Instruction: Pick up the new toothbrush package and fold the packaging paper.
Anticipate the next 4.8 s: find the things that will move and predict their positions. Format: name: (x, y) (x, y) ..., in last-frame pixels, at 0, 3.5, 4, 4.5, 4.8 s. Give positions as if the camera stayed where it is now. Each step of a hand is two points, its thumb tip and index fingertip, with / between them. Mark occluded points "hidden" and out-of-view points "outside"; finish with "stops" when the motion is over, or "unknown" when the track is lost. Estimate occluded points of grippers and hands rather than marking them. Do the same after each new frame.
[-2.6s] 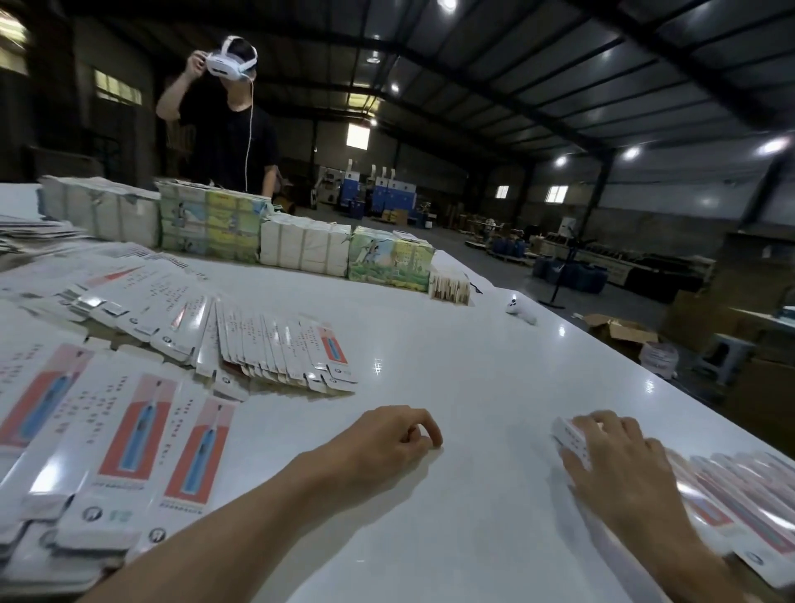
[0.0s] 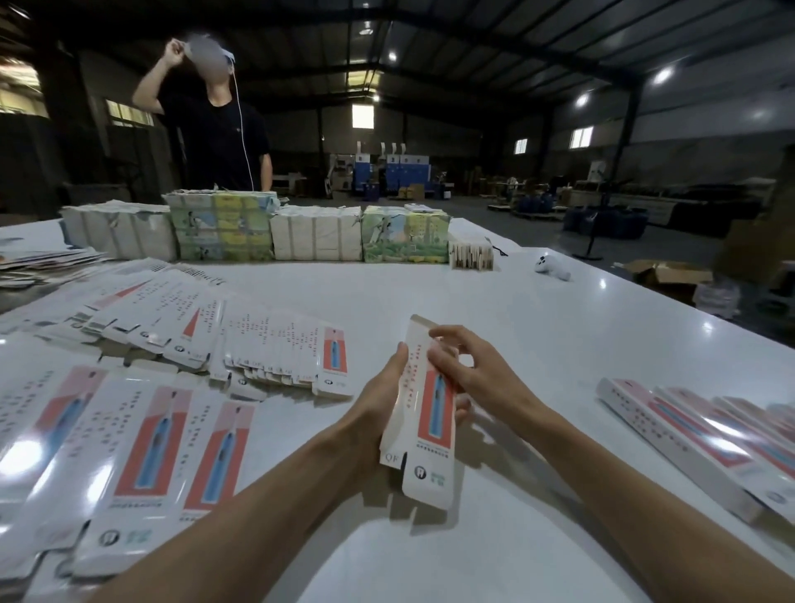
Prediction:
white and pink toothbrush package: (427, 410) (408, 415) (414, 418) (420, 386) (473, 363)
right hand: (433, 346)/(429, 339) (423, 340)/(416, 331) (422, 342)/(417, 338) (392, 391)/(401, 352) (468, 381)/(466, 339)

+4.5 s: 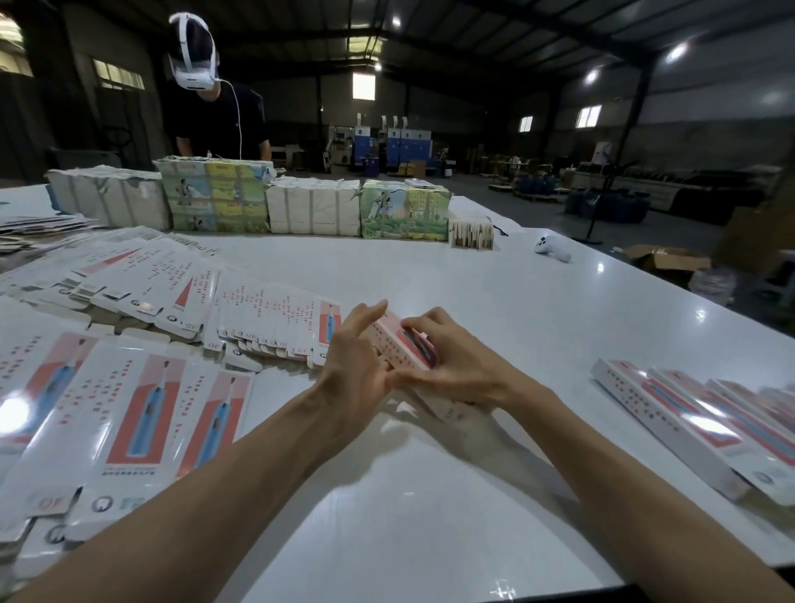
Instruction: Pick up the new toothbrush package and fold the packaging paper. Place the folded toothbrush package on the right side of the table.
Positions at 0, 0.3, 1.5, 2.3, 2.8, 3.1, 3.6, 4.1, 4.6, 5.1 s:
white and pink toothbrush package: (416, 361) (471, 339) (659, 412) stops
white and pink toothbrush package: (325, 332) (325, 332) hidden (310, 306) (406, 363) (413, 380) (416, 368) (415, 369) (404, 355) (412, 370)
left hand: (392, 310)/(400, 304) (392, 323)/(388, 316) (351, 306)/(340, 323) (318, 293)/(306, 293) (416, 364)/(422, 341) (417, 324)/(430, 353) (401, 320)/(436, 347) (419, 320)/(448, 354) (387, 315)/(418, 328) (440, 338)/(392, 296)
right hand: (388, 365)/(398, 327) (464, 358)/(464, 315) (447, 343)/(453, 352) (447, 341)/(440, 344) (449, 304)/(442, 298) (418, 315)/(413, 303) (437, 294)/(432, 309) (445, 287)/(426, 311) (424, 305)/(426, 284) (424, 311)/(416, 287)

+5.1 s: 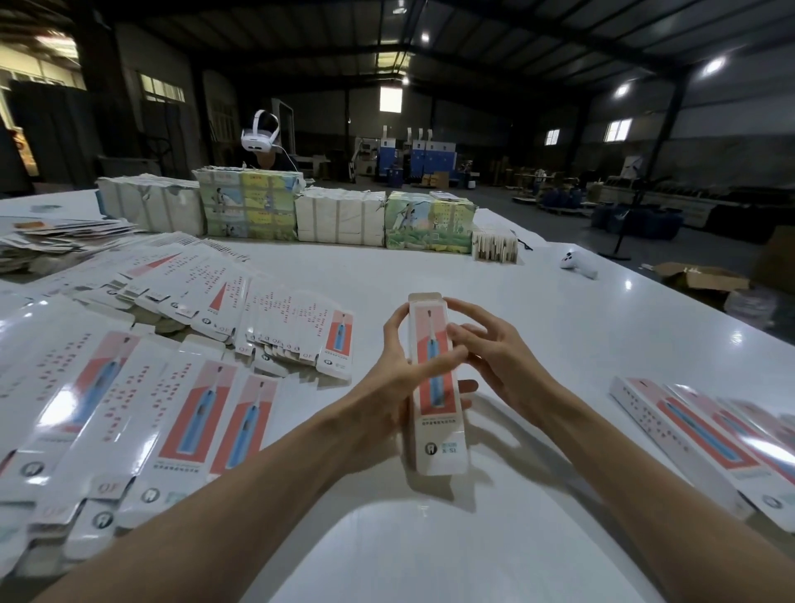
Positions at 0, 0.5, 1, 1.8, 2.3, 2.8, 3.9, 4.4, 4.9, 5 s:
white and pink toothbrush package: (435, 383) (430, 396) (429, 406) (432, 412) (422, 405) (437, 395) (693, 459) (691, 451) stops
left hand: (464, 352)/(417, 308) (466, 381)/(419, 315) (474, 386)/(438, 323) (473, 397)/(440, 315) (463, 385)/(429, 319) (455, 353)/(409, 317) (440, 371)/(459, 368) (427, 373)/(445, 374) (354, 319)/(315, 317) (352, 335)/(305, 323)
right hand: (448, 324)/(441, 300) (445, 333)/(435, 326) (465, 320)/(452, 315) (465, 320)/(455, 326) (447, 327)/(439, 321) (440, 331)/(439, 311) (650, 438)/(655, 399) (474, 342)/(482, 350) (461, 368)/(454, 374) (460, 368)/(453, 374)

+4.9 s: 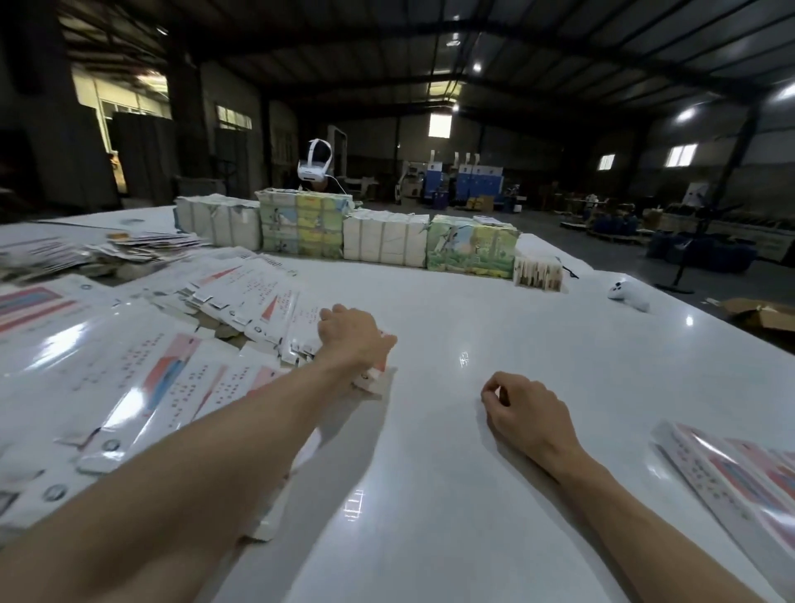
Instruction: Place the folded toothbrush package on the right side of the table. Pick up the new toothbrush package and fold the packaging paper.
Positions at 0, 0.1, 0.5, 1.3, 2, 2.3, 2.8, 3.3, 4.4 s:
white and pink toothbrush package: (369, 361) (372, 356) (362, 337) (472, 423) (464, 413) (462, 403) (464, 419) (458, 430) (460, 438)
left hand: (392, 337)/(355, 332) (389, 352)/(345, 337) (367, 321)/(337, 303) (471, 361)/(489, 394) (465, 356)/(494, 392) (450, 357)/(480, 377) (487, 356)/(475, 341) (505, 416)/(473, 349) (508, 428)/(483, 339)
right hand: (494, 393)/(487, 399) (493, 393)/(486, 399) (494, 393)/(485, 399) (495, 351)/(490, 344) (500, 343)/(490, 337) (485, 349)/(495, 329) (487, 352)/(480, 332) (506, 347)/(504, 338) (508, 352)/(494, 352)

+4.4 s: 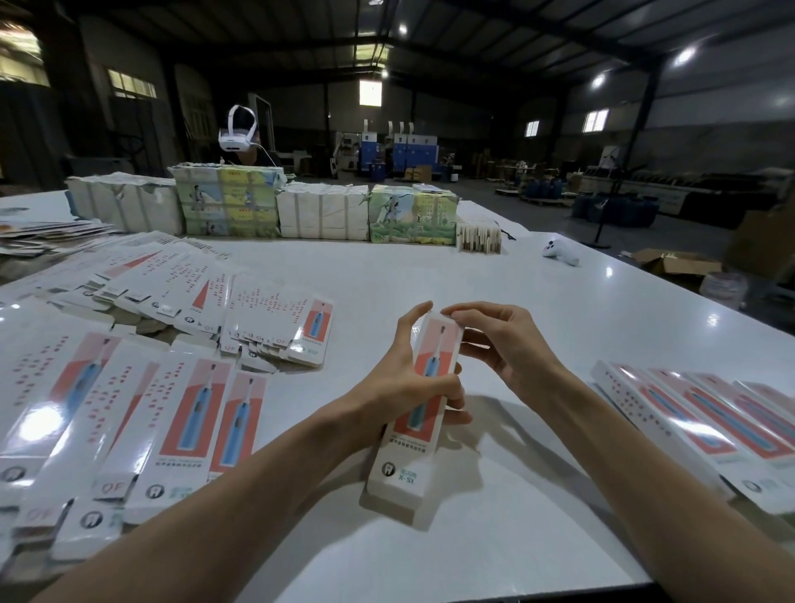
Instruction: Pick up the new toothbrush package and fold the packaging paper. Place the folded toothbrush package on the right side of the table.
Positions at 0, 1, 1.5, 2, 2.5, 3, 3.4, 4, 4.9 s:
white and pink toothbrush package: (420, 403) (432, 393) (412, 358) (519, 363) (643, 423) (657, 422) stops
white and pink toothbrush package: (311, 329) (311, 329) (311, 329) (311, 329) (311, 329) (311, 329) (308, 325) (304, 319) (433, 379)
left hand: (465, 387)/(434, 304) (448, 340)/(411, 315) (395, 304)/(375, 292) (427, 359)/(442, 364) (439, 381)/(458, 386) (418, 365)/(437, 365) (354, 310)/(333, 308) (313, 320)/(289, 309) (455, 349)/(450, 349)
right hand: (458, 314)/(445, 315) (434, 321)/(433, 306) (397, 375)/(407, 329) (498, 371)/(503, 333) (615, 424)/(622, 375) (461, 318)/(468, 323) (443, 342)/(441, 349) (445, 343)/(440, 351) (444, 310)/(437, 309)

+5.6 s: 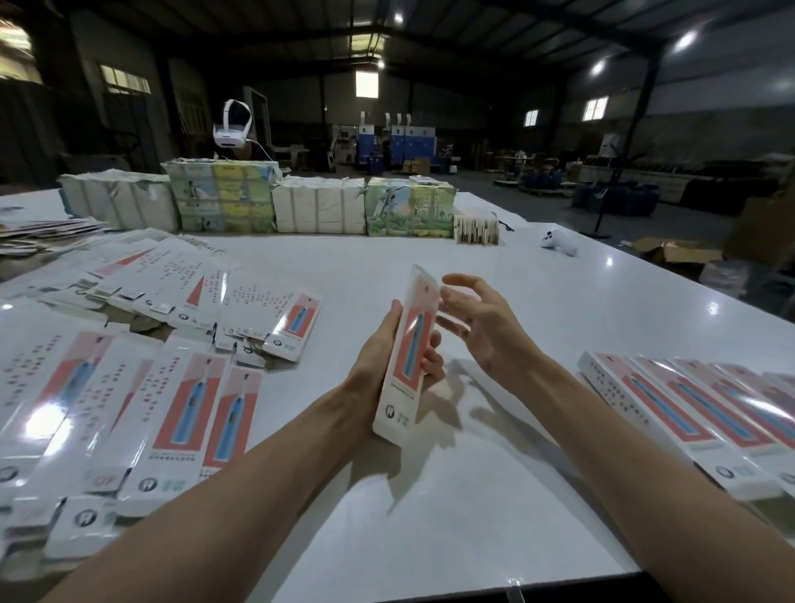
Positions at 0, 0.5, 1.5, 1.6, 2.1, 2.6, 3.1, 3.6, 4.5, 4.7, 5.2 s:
white and pink toothbrush package: (409, 353) (420, 363) (412, 388) (412, 389) (413, 393) (408, 391) (402, 385) (416, 387) (578, 391) (631, 423) (634, 410)
left hand: (404, 306)/(432, 332) (410, 307)/(397, 280) (454, 357)/(420, 308) (455, 357)/(421, 309) (457, 365)/(421, 305) (449, 359)/(417, 299) (441, 350)/(404, 301) (441, 330)/(407, 306) (432, 348)/(453, 345) (435, 356)/(455, 353) (431, 358)/(451, 358)
right hand: (439, 291)/(440, 285) (430, 299)/(424, 282) (446, 306)/(441, 302) (449, 305)/(441, 302) (443, 301)/(437, 307) (440, 306)/(425, 305) (416, 315)/(414, 303) (424, 315)/(418, 309) (553, 381)/(558, 352) (599, 395)/(610, 367) (488, 315)/(495, 311)

